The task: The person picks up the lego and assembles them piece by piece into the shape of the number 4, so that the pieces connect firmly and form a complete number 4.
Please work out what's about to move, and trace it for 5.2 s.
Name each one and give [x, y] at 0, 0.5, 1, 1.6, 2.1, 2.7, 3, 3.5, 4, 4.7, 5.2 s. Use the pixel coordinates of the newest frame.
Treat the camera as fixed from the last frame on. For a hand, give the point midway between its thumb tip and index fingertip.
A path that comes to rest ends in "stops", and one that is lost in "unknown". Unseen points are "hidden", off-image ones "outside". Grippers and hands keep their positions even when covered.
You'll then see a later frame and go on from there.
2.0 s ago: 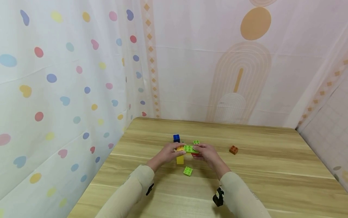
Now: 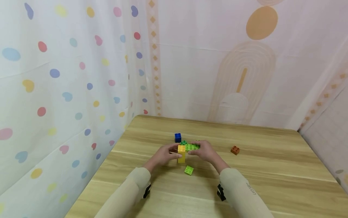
small lime green square lego plate: [189, 170] [189, 170] [189, 170] [189, 170] [189, 170] [188, 170] [186, 167] [184, 157] [197, 148] [190, 136] [184, 139]
right hand: [181, 147] [183, 146] [197, 160] [182, 170] [181, 170] [179, 170] [177, 168] [175, 157] [188, 148] [181, 138] [176, 139]

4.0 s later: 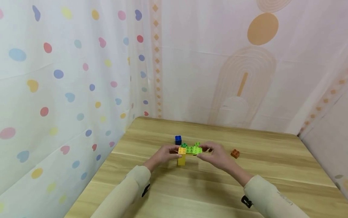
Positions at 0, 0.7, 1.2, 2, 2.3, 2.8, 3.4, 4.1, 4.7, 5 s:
small lime green square lego plate: [198, 150] [190, 139] [185, 141] [182, 148] stops
right hand: [188, 151] [182, 140] [176, 141] [173, 150] stops

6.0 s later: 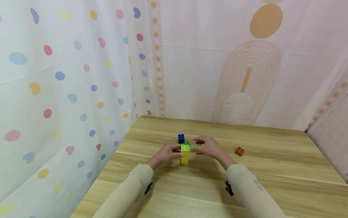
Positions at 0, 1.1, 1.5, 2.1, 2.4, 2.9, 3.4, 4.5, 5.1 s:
dark green lego brick: [188, 143] [188, 143] [188, 143] [188, 144] [187, 144] [184, 144] [178, 139] [186, 145] [187, 146]
left hand: [178, 150] [173, 154] [174, 144] [177, 144] [178, 144] [176, 145] [171, 137] [178, 143] [179, 145]
right hand: [183, 144] [189, 150] stops

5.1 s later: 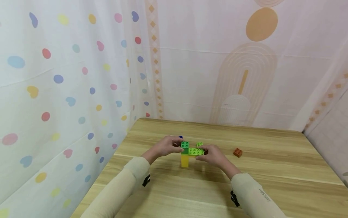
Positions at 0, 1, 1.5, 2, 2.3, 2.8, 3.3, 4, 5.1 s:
left hand: [178, 146] [177, 146] [177, 146] [177, 146] [177, 146] [177, 147] [176, 146] [167, 135] [173, 137]

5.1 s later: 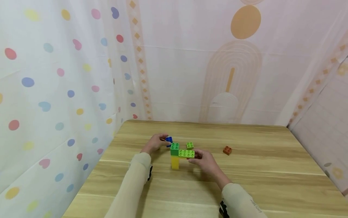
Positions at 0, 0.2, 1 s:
blue lego brick: [169, 140] [170, 141] [164, 133]
left hand: [162, 139] [161, 142] [156, 134]

